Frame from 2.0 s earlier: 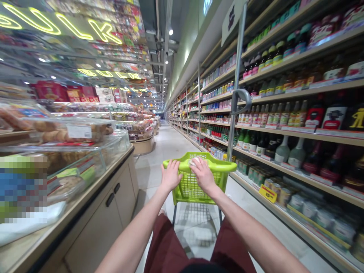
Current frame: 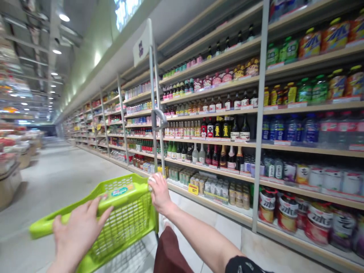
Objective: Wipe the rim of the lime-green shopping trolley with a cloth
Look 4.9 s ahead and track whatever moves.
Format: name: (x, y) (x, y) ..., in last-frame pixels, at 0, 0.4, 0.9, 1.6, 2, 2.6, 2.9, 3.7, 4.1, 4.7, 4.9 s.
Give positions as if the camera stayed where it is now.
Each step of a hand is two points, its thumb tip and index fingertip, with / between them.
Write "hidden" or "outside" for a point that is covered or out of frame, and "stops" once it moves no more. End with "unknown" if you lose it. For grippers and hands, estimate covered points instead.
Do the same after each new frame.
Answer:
lime-green shopping trolley: (118, 216) (114, 222) (121, 221) (122, 218) (121, 218) (120, 221) (125, 218) stops
crumpled white cloth: (152, 180) (154, 179) (152, 182) (146, 182) (143, 180) (102, 200) (133, 186) (129, 194) (108, 199) (102, 202) (118, 199)
left hand: (99, 216)/(101, 204) (100, 213)/(96, 201) (95, 215)/(90, 202) (95, 217)/(94, 204) (102, 214)/(101, 201) (100, 201)/(100, 185) (128, 191)/(132, 181) (123, 199)/(132, 187) (101, 204)/(110, 190) (93, 210)/(104, 196) (111, 204)/(121, 191)
right hand: (153, 192)/(146, 183) (158, 188)/(151, 180) (155, 192)/(147, 186) (149, 193)/(141, 185) (143, 193)/(136, 183) (120, 194)/(109, 195) (146, 188)/(142, 181) (146, 201)/(139, 188) (148, 200)/(140, 188) (151, 199)/(145, 186) (153, 198)/(146, 186)

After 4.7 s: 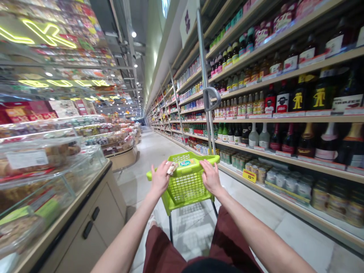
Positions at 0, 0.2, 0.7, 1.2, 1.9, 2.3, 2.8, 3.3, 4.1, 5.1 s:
lime-green shopping trolley: (186, 184) (186, 185) (185, 185) (184, 185) (179, 186) (175, 184) (174, 186) (175, 185) stops
crumpled white cloth: (171, 168) (181, 168) (163, 172) (171, 176) (183, 174) (199, 170) (183, 175) (172, 180) (180, 182) (191, 173)
left hand: (167, 172)/(172, 164) (176, 171)/(182, 163) (160, 175)/(164, 168) (168, 180)/(173, 172) (182, 179)/(184, 171) (196, 174)/(200, 166) (182, 179)/(185, 172) (167, 185)/(173, 177) (179, 188)/(180, 181) (179, 185)/(181, 172)
right hand: (205, 174)/(199, 162) (207, 174)/(200, 162) (207, 174)/(200, 163) (212, 162)/(208, 157) (208, 160)/(205, 156) (211, 159)/(206, 155) (213, 157)/(209, 154) (216, 159)/(212, 153) (207, 164)/(204, 160) (194, 184)/(189, 184)

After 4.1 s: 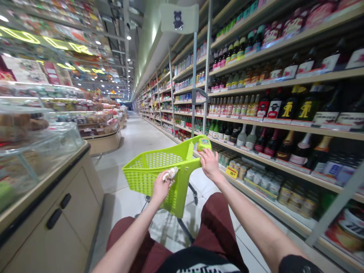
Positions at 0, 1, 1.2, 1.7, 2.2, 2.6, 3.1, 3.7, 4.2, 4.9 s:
lime-green shopping trolley: (163, 174) (164, 174) (165, 173) (164, 171) (164, 171) (164, 172) (163, 172) (164, 172) (163, 171) (171, 176)
crumpled white cloth: (170, 174) (183, 166) (182, 179) (179, 178) (184, 167) (183, 182) (183, 179) (182, 182) (188, 157) (187, 162)
left hand: (169, 180)/(170, 173) (169, 177)/(172, 164) (170, 180)/(173, 166) (179, 175)/(186, 174) (176, 173)/(179, 174) (168, 181)/(168, 169) (170, 177)/(172, 163) (169, 178)/(171, 163) (170, 179)/(170, 164) (169, 182)/(170, 169)
right hand: (202, 159)/(198, 154) (185, 178)/(180, 177) (184, 190)/(178, 188) (179, 187)/(176, 175) (186, 171)/(181, 168) (181, 194)/(182, 193) (182, 191)/(180, 190) (181, 193)/(178, 193) (190, 163)/(185, 158) (187, 166)/(183, 163)

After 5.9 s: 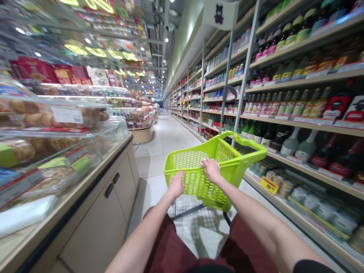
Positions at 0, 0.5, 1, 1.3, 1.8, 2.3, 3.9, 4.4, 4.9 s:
crumpled white cloth: (204, 162) (170, 162) (170, 168) (196, 173) (197, 174) (196, 174) (213, 191) (208, 190) (207, 200)
left hand: (185, 183)/(185, 171) (172, 167)/(171, 164) (168, 172)/(168, 165) (191, 178)/(196, 169) (192, 177)/(198, 170) (192, 180)/(197, 171) (209, 191)/(209, 189) (207, 188)/(210, 187) (212, 200)/(213, 196)
right hand: (203, 166)/(199, 163) (195, 164)/(193, 161) (206, 173)/(203, 171) (204, 177)/(199, 171) (208, 178)/(203, 166) (210, 176)/(204, 165) (217, 193)/(213, 182) (211, 195)/(209, 179) (209, 207)/(205, 186)

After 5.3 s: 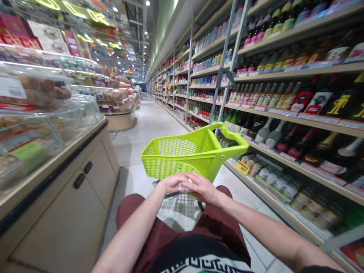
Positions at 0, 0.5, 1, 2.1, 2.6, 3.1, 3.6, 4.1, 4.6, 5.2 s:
crumpled white cloth: (183, 187) (168, 165) (146, 166) (142, 180) (152, 171) (155, 171) (163, 171) (170, 172) (179, 171) (190, 172)
left hand: (188, 184)/(193, 178) (164, 174)/(163, 173) (138, 177)/(136, 173) (138, 182)/(139, 178) (142, 182)/(143, 181) (143, 181)/(143, 169) (151, 182)/(149, 169) (160, 182)/(160, 169) (167, 181)/(166, 168) (178, 179)/(180, 166)
right hand: (190, 192)/(182, 185) (171, 169)/(166, 168) (147, 174)/(143, 176) (142, 176)/(138, 174) (150, 174)/(147, 173) (154, 175)/(150, 172) (162, 177)/(159, 174) (171, 177)/(167, 174) (180, 177)/(174, 175) (192, 181)/(185, 177)

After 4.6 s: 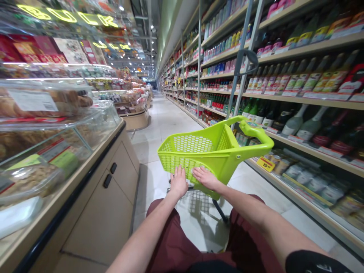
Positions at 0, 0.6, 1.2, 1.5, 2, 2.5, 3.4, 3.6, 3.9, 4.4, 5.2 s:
crumpled white cloth: (196, 172) (208, 174) (215, 176) (234, 153) (212, 154) (196, 159) (179, 172) (165, 155) (167, 167) (168, 170) (179, 157)
left hand: (185, 183)/(184, 169) (197, 182)/(197, 167) (204, 184)/(205, 169) (204, 185)/(204, 170) (198, 183)/(198, 167) (190, 181)/(190, 167) unknown
right hand: (198, 179)/(192, 176) (211, 183)/(204, 179) (220, 183)/(212, 180) (239, 163)/(230, 158) (218, 164)/(210, 159) (201, 169)/(194, 165) (180, 177)/(175, 175) (169, 164)/(163, 160) (166, 172)/(163, 170) (167, 174)/(165, 173) (185, 167)/(178, 163)

